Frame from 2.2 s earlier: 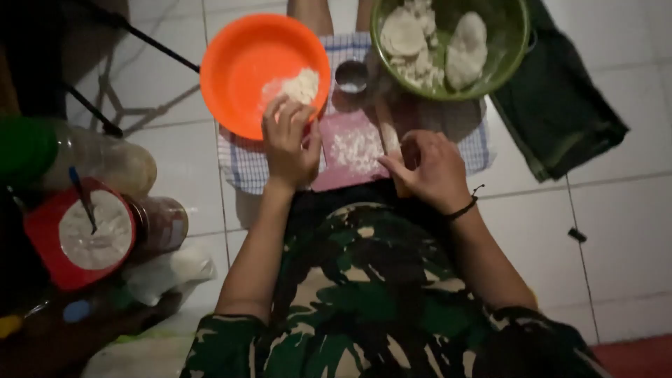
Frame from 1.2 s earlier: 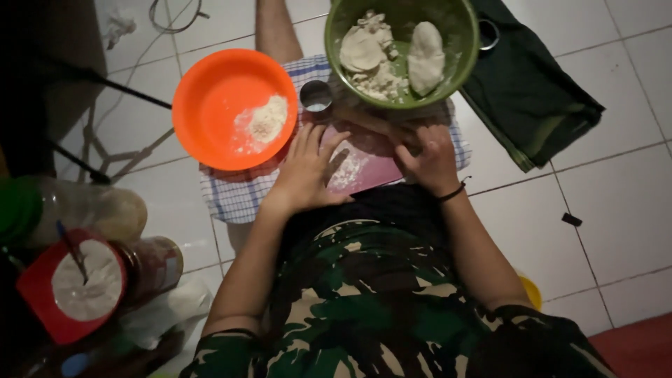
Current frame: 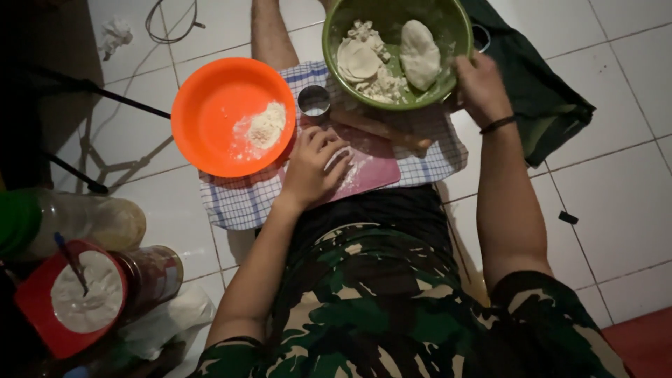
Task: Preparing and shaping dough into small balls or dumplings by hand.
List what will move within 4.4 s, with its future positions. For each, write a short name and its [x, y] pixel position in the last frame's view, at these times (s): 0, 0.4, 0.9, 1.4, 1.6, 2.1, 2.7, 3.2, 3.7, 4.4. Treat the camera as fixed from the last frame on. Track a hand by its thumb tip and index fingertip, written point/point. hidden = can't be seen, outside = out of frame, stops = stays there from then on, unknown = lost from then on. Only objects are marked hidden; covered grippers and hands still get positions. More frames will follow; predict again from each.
green mixing bowl: [397, 40] [387, 52] stops
large dough lump: [419, 55] [409, 68] [408, 74] [409, 78] [410, 79] [411, 79] [413, 74] [417, 69] stops
left hand: [347, 159]/[345, 144] [374, 89]/[370, 77] [388, 49]/[392, 39] [383, 59]/[390, 43] [389, 76]/[389, 33] [385, 73]/[389, 44] [394, 67]/[402, 47] [400, 61]/[406, 49] [404, 66]/[390, 56] [400, 59]/[400, 52]
right hand: [459, 61]/[451, 67] [413, 53]/[419, 43] [400, 51]/[407, 38] [398, 61]/[403, 48] [399, 58]/[406, 49] [403, 58]/[401, 49] [405, 57]/[408, 48] [413, 46]/[413, 36] [424, 32]/[421, 14] [421, 56]/[416, 28]

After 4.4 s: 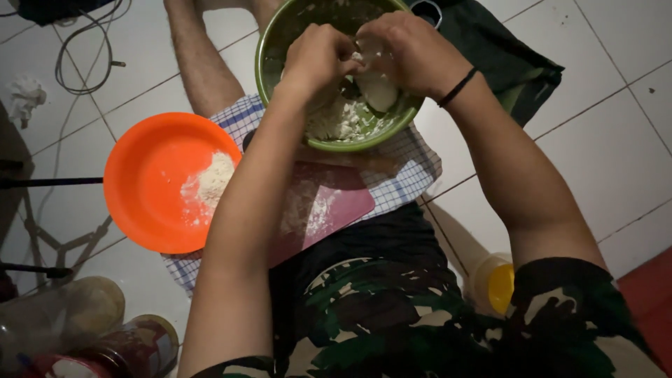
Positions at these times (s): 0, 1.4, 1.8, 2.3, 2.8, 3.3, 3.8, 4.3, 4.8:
large dough lump: [376, 82] hidden [343, 159] stops
small dough piece: hidden [342, 82] [333, 101] [357, 74] [365, 77] [333, 84] [323, 87] [323, 87] [295, 206]
left hand: [353, 70]/[351, 60] [336, 161]/[325, 126] [317, 161]/[323, 152] [319, 157]/[322, 150] [385, 211]/[397, 196] [403, 215]/[404, 202] [402, 215]/[406, 199] [399, 212]/[399, 201] [271, 207]/[280, 193]
right hand: [375, 66]/[363, 36] [347, 91]/[334, 77] [330, 112]/[330, 101] [347, 82]/[346, 71] [357, 78]/[349, 74] [348, 72]/[321, 76] [331, 93]/[321, 80] [328, 97]/[318, 90] [302, 203]/[284, 197]

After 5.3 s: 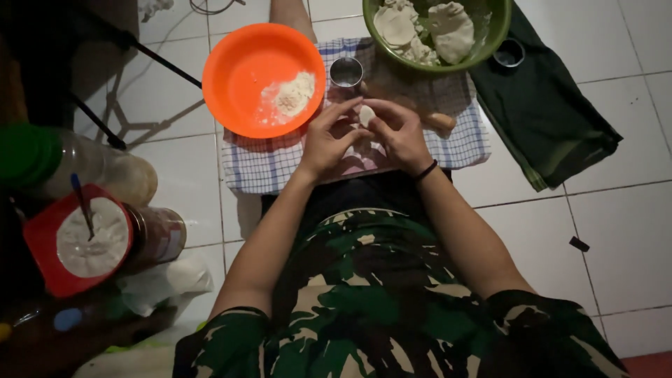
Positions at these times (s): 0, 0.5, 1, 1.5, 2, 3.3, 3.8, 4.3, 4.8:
small dough piece: [366, 116] [355, 118] [353, 129] [363, 116] [372, 113] [351, 118] [361, 120] [365, 116] [369, 115]
left hand: [373, 132]/[362, 98] [364, 125]/[359, 110] [358, 131]/[358, 125] [365, 131]/[360, 120] [371, 130]/[360, 105] [359, 126]/[357, 123] [356, 122]/[355, 110] [337, 106]/[331, 98] [314, 120]/[310, 117]
right hand: [368, 118]/[365, 100] [360, 127]/[354, 113] [355, 138]/[353, 121] [362, 125]/[359, 109] [372, 117]/[368, 100] [350, 144]/[349, 108] [359, 132]/[357, 113] [361, 124]/[358, 115] [362, 115]/[358, 107]

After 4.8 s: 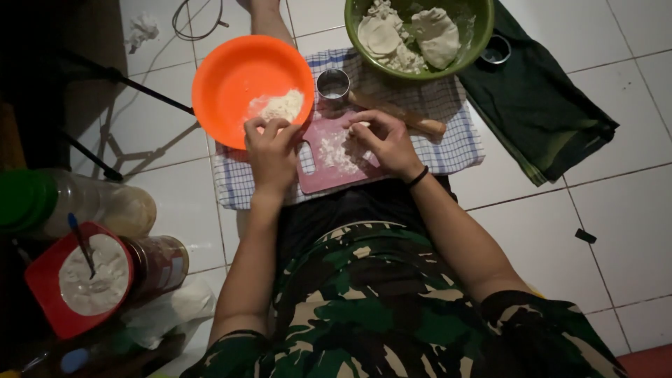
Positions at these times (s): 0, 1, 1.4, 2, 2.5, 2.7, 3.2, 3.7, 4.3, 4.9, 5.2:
small dough piece: [359, 125] [354, 128] [346, 133] [355, 130] [354, 136] [351, 134] [353, 124] [352, 135] [356, 125] [350, 128] [360, 132]
left hand: [306, 133]/[302, 130] [358, 132]/[350, 116] [354, 132]/[347, 124] [356, 135]/[353, 127] [356, 135]/[357, 130] [353, 131]/[350, 125] [354, 132]/[345, 120] [360, 139]/[351, 136] [358, 133]/[351, 117] [345, 122]/[342, 120] [358, 135]/[353, 128]
right hand: [353, 125]/[348, 118] [354, 137]/[364, 111] [364, 127]/[358, 125] [356, 144]/[350, 137] [353, 147]/[360, 154] [354, 147]/[354, 143] [360, 132]/[360, 124] [353, 147]/[356, 127] [356, 134]/[356, 125] [354, 137]/[351, 118] [350, 145]/[352, 128]

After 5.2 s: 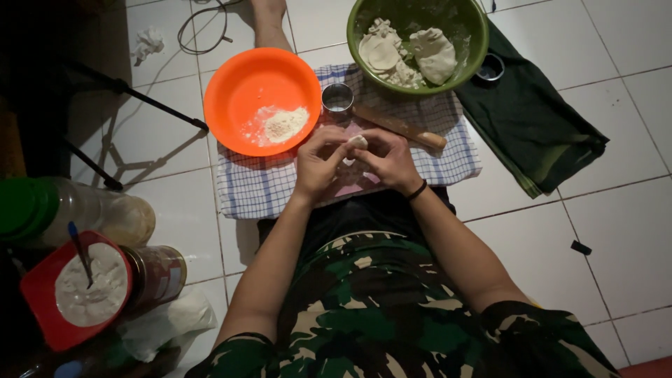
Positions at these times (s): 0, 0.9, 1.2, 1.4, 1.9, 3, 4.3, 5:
small dough piece: [357, 143] [348, 142] [354, 138] [351, 139] [353, 138] [367, 125] [371, 122] [366, 128]
pink cutting board: [353, 168] [353, 168] [353, 168] [353, 168] [353, 168] [343, 158] [343, 153] [354, 160]
left hand: [355, 146]/[350, 139] [354, 144]/[353, 141] [334, 131]/[330, 115] [319, 146]/[299, 122] [273, 148]/[260, 144] [327, 194]/[317, 175] [321, 199]/[318, 176] [352, 146]/[342, 137]
right hand: [347, 155]/[349, 139] [346, 156]/[346, 135] [350, 149]/[353, 128] [351, 148]/[352, 127] [353, 145]/[354, 126] [373, 123]/[372, 113] [362, 127]/[367, 117] [360, 133]/[364, 124]

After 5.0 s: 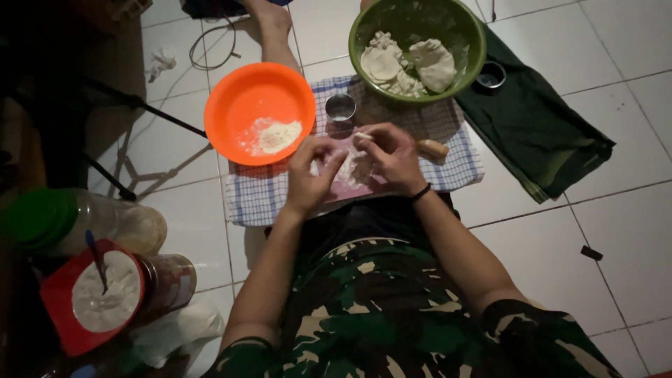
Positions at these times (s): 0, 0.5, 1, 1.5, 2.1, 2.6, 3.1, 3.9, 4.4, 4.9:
small dough piece: [363, 138] [352, 145] [347, 147] [354, 146] [348, 150] [345, 149] [350, 145] [348, 148] [348, 152] [353, 139]
left hand: [350, 155]/[340, 147] [358, 157]/[353, 140] [347, 146]/[340, 142] [357, 153]/[351, 143] [355, 152]/[349, 150] [354, 153]/[346, 147] [354, 155]/[348, 141] [347, 147]/[339, 148] [351, 152]/[349, 151] [347, 148]/[345, 141]
right hand: [358, 142]/[362, 133] [355, 148]/[354, 143] [352, 161]/[349, 143] [358, 150]/[354, 144] [354, 160]/[354, 149] [352, 153]/[352, 146] [354, 158]/[348, 141] [357, 161]/[350, 149] [353, 157]/[351, 153] [358, 149]/[357, 140]

